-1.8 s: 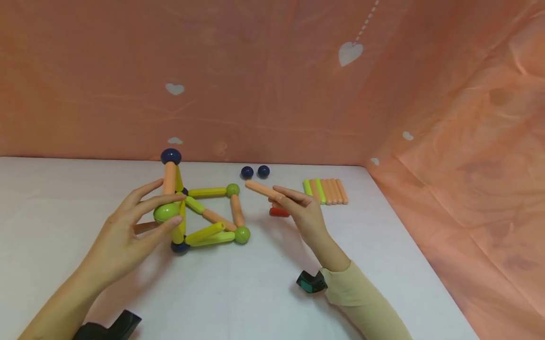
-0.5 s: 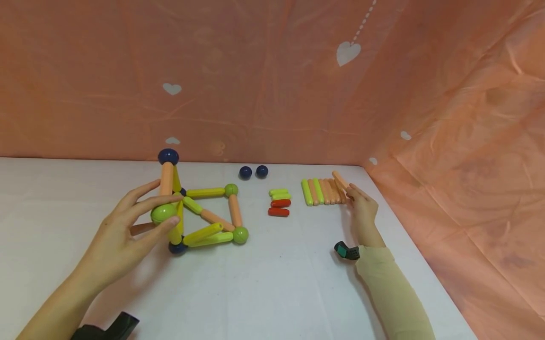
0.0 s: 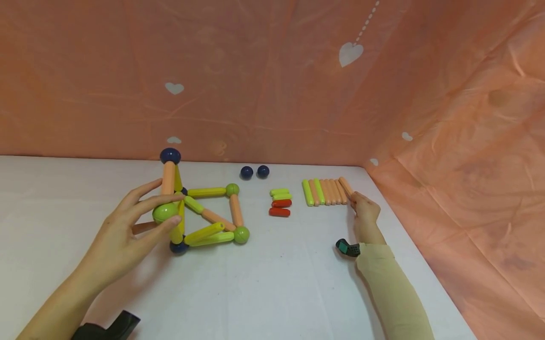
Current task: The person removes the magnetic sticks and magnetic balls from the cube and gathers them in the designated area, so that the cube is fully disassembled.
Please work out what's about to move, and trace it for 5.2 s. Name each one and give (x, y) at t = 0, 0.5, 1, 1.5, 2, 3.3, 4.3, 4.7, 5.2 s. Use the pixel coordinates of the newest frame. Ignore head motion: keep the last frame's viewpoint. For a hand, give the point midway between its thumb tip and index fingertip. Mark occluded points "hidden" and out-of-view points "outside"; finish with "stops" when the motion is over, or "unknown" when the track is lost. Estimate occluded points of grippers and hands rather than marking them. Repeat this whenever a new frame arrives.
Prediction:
long yellow magnetic stick: (204, 233) (204, 233) (204, 233) (204, 233) (204, 233) (240, 213) (314, 193) (338, 188) (356, 185)
right hand: (350, 193) (348, 192) (306, 187) (262, 197) (231, 211) (247, 214) (315, 193) (338, 188) (356, 187)

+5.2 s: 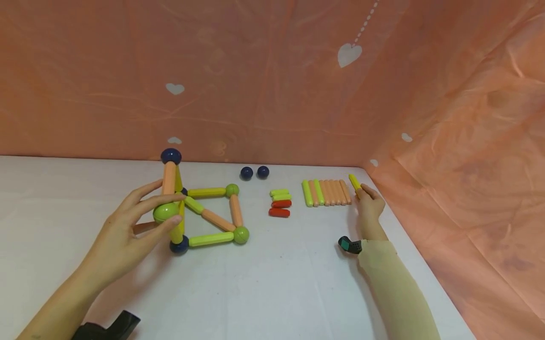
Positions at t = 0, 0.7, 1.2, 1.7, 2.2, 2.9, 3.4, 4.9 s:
magnetic stick-and-ball cube frame: (200, 209) (200, 209) (200, 208) (200, 210) (199, 209) (202, 209) (204, 215) (202, 222)
green magnetic ball: (166, 212) (166, 213) (167, 212) (164, 212) (164, 213) (184, 220) (220, 224) (244, 213)
long yellow magnetic stick: (176, 234) (176, 234) (176, 234) (176, 234) (176, 234) (191, 238) (220, 241) (236, 232)
short lime-green magnetic stick: hidden hidden hidden hidden hidden hidden (201, 223) (218, 226)
long peach magnetic stick: (169, 180) (169, 180) (169, 180) (169, 180) (169, 180) (173, 191) (187, 205) (202, 217)
left hand: (178, 212) (178, 212) (179, 210) (169, 188) (156, 156) (160, 159) (157, 186) (181, 219)
right hand: (356, 187) (355, 187) (320, 189) (263, 211) (235, 230) (240, 223) (244, 204) (233, 215)

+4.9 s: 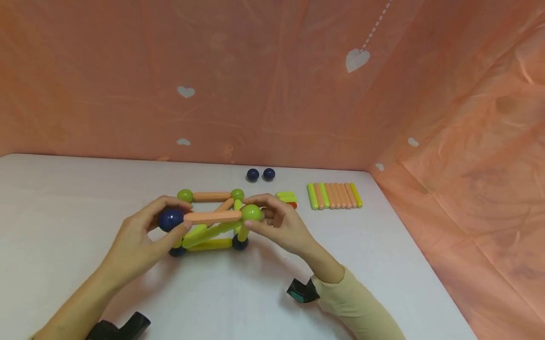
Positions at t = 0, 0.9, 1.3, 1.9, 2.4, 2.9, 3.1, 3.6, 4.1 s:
green magnetic ball: (251, 214) (250, 211) (250, 212) (261, 205) (270, 199) (287, 173) (290, 172) (283, 174) hidden
long peach magnetic stick: (212, 217) (222, 213) (223, 214) (224, 218) (223, 220) (221, 220) (220, 220) (213, 219) (209, 217)
left hand: (190, 218) (227, 225) (227, 227) (231, 227) (237, 225) (235, 224) (233, 225) (225, 223) (219, 219)
right hand: (240, 216) (241, 210) (243, 208) (256, 199) (267, 191) (285, 169) (284, 169) (281, 172) unknown

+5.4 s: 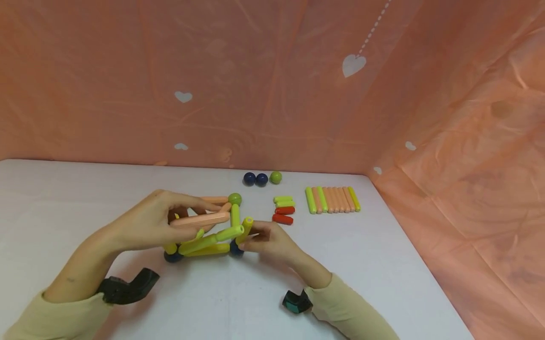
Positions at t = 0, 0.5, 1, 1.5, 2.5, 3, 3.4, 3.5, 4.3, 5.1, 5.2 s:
long yellow magnetic stick: (244, 231) (244, 225) (255, 215) (294, 200) (329, 230) (320, 236) stops
short lime-green magnetic stick: (230, 233) (230, 233) (230, 233) (230, 233) (230, 233) (230, 233) (230, 233) (230, 233) (231, 229) (284, 225) (284, 226)
left hand: (207, 223) (201, 222) (196, 218) stops
right hand: (236, 240) (235, 235) (245, 225) (289, 207) (327, 235) (318, 238) (279, 222) (270, 223) (223, 231) (280, 228) (281, 229)

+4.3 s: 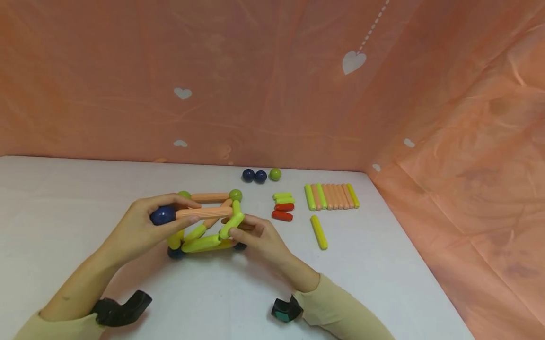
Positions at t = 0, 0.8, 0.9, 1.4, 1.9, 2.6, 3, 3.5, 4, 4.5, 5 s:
short lime-green magnetic stick: (232, 226) (284, 222) stops
long peach magnetic stick: (204, 213) (204, 213) (204, 213) (204, 213) (204, 212) (204, 213) (210, 216) (257, 208) (313, 212) (331, 227) (325, 228)
left hand: (195, 212) (194, 213) (194, 213) (187, 211) (176, 207) (172, 214) (175, 219) stops
right hand: (224, 228) (280, 225) (281, 226) (281, 217) (232, 207) (220, 211) (222, 214) (268, 209) (318, 216) (334, 230) (326, 234)

